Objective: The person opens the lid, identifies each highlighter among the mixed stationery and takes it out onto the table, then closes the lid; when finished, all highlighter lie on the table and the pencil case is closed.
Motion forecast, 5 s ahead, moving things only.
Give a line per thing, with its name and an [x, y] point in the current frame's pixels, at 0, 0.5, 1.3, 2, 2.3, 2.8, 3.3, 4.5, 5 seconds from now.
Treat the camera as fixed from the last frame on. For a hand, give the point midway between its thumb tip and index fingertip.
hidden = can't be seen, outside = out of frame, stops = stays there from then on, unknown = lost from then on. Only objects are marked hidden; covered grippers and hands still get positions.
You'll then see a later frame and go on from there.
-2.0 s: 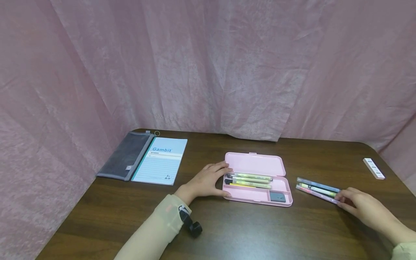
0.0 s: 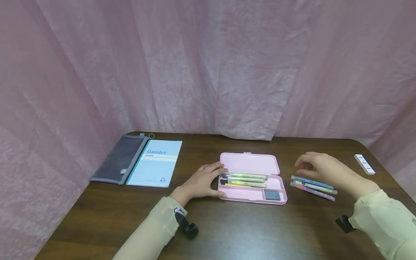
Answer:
yellow-green highlighter: [246, 183] [246, 183] [246, 183] [245, 184] [246, 183] [252, 180] [266, 180] [289, 185] [299, 189]
right hand: [295, 171] [274, 173] [259, 186] [258, 187] [260, 184] [269, 182] [281, 183] [305, 189] [314, 194]

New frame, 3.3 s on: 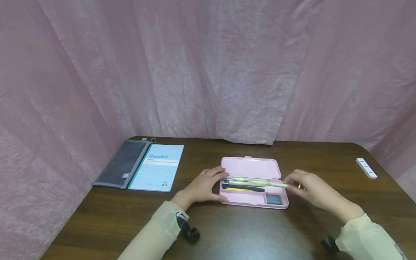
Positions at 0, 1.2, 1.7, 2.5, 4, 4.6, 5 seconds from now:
yellow-green highlighter: [268, 183] [290, 188] [300, 192] [311, 197] [309, 200] [309, 200] [318, 204]
right hand: [282, 186] [307, 193] [316, 198] [328, 204] [328, 209] [331, 206] [331, 196]

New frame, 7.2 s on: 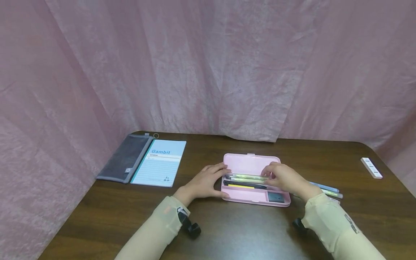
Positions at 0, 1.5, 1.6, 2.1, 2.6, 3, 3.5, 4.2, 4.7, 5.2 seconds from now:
yellow-green highlighter: [250, 177] [250, 178] [250, 179] [251, 178] [259, 177] [268, 177] [281, 177] [298, 191] [307, 198] [311, 202]
right hand: [261, 180] [259, 181] [259, 182] [262, 182] [272, 180] [281, 180] [294, 184] [312, 197] [320, 207] [325, 211]

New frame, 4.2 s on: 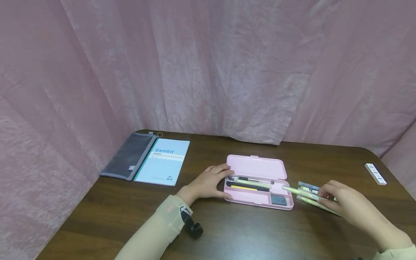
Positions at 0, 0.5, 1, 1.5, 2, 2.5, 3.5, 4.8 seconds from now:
yellow-green highlighter: [303, 194] [312, 202] [316, 205] stops
right hand: [316, 201] [324, 211] [328, 215] [327, 214] [326, 214] [327, 210] [302, 187] [264, 186]

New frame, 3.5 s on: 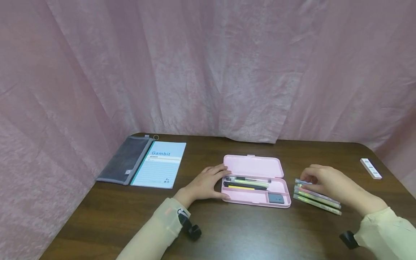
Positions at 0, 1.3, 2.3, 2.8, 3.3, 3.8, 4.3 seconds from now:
yellow-green highlighter: [250, 183] [250, 183] [248, 182] [248, 182] [252, 178] [258, 179] [268, 175]
right hand: [299, 185] [261, 185] [260, 186] [260, 186] [266, 183] [272, 181] [284, 181]

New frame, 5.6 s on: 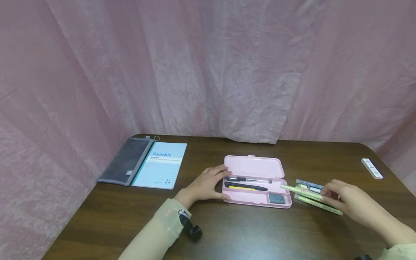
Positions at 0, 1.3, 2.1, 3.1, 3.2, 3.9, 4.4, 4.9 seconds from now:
yellow-green highlighter: [302, 192] [315, 205] [315, 207] [318, 209] stops
right hand: [319, 199] [331, 214] [332, 216] [326, 204] [323, 201] [301, 179] [284, 168] [278, 173]

